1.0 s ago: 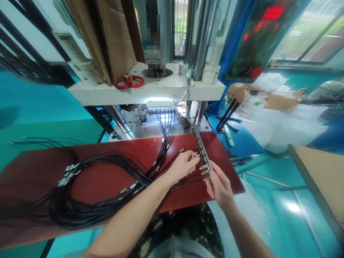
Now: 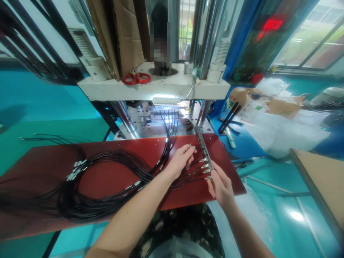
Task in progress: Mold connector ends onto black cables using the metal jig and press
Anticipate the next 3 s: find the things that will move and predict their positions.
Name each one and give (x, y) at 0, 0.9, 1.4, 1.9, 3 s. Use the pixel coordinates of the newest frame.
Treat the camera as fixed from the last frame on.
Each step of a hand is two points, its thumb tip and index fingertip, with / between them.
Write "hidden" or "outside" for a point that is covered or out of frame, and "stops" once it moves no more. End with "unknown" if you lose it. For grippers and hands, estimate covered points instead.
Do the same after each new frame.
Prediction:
metal jig bar: (205, 151) (203, 150) (199, 152) (197, 153) (208, 169)
left hand: (195, 148)/(194, 154) (191, 147)/(188, 150) (196, 149)/(191, 156) unknown
right hand: (211, 169)/(207, 160) (211, 169)/(208, 161) (209, 171)/(205, 163) (207, 170)/(205, 162) (214, 187)/(214, 174)

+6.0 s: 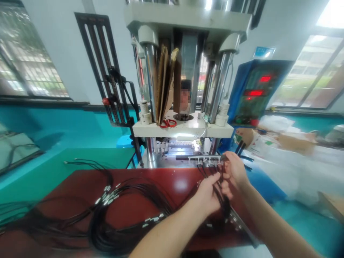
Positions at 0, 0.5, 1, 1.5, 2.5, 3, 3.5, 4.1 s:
metal jig bar: (241, 224) (241, 224) (241, 224) (241, 224) (241, 224) (241, 224) (241, 224) (222, 200)
metal jig bar: (200, 158) (228, 174) (234, 187) (227, 185) stops
bundle of black cables: (220, 199) (230, 223) (232, 220) (251, 234) (149, 149) (79, 152) (106, 170) (107, 170)
white plastic molding runner: (204, 161) (220, 175) (226, 175) (265, 192) hidden hidden hidden hidden
left hand: (219, 172)/(227, 176) (242, 200)/(246, 210) (243, 197)/(248, 207) (283, 239)/(277, 255) (124, 123)/(134, 129) (23, 116)/(54, 119) (92, 155)/(89, 154) (171, 207)/(171, 206)
right hand: (225, 153)/(224, 154) (254, 177)/(255, 179) (248, 198)/(245, 196) (280, 188)/(277, 189) (186, 205)/(180, 201) unknown

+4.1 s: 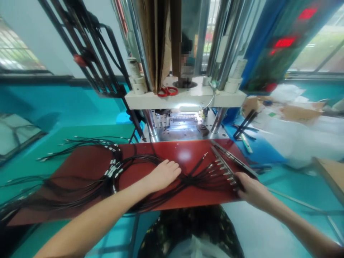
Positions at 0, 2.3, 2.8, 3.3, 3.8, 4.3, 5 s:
bundle of black cables: (185, 181) (150, 141) (163, 140) (165, 142) (165, 142) (164, 138) (170, 141)
left hand: (177, 175)/(177, 174) (178, 136)/(174, 135) (178, 124)/(183, 122) (170, 117)/(172, 118) (173, 115)/(173, 120) (193, 125)/(191, 121) (191, 123)/(191, 119)

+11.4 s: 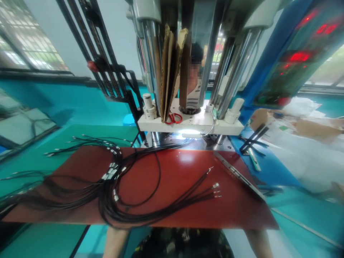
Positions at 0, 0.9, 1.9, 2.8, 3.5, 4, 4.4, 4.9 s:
metal jig bar: (239, 176) (239, 176) (239, 176) (239, 176) (234, 172) (226, 174) (221, 173) (217, 170)
bundle of black cables: (149, 217) (142, 220) (146, 227) (148, 223) (144, 223) (141, 229) (145, 229) (146, 229)
left hand: (132, 214)/(131, 200) (194, 202)/(190, 186) (212, 200)/(208, 209) (222, 189)/(220, 187) (216, 184)/(214, 186) (221, 192)/(216, 193) (225, 200)/(218, 204) (223, 197)/(218, 200)
right hand: (243, 218)/(244, 213) (249, 223)/(248, 213) (231, 178)/(217, 171) (227, 172)/(219, 160) (248, 192)/(242, 182) (232, 193)/(229, 190) (231, 189)/(221, 181) (227, 192)/(219, 182)

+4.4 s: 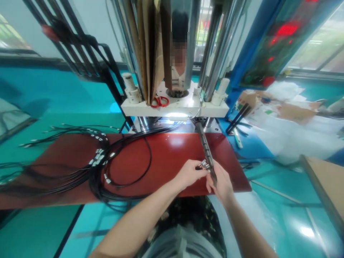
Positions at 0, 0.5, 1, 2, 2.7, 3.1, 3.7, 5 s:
left hand: (208, 171)/(202, 175) (207, 169)/(203, 172) (208, 164)/(202, 168) (205, 165)/(202, 168) (209, 169)/(203, 168) (208, 169)/(203, 168) (200, 154)/(201, 161) (197, 156)/(193, 157)

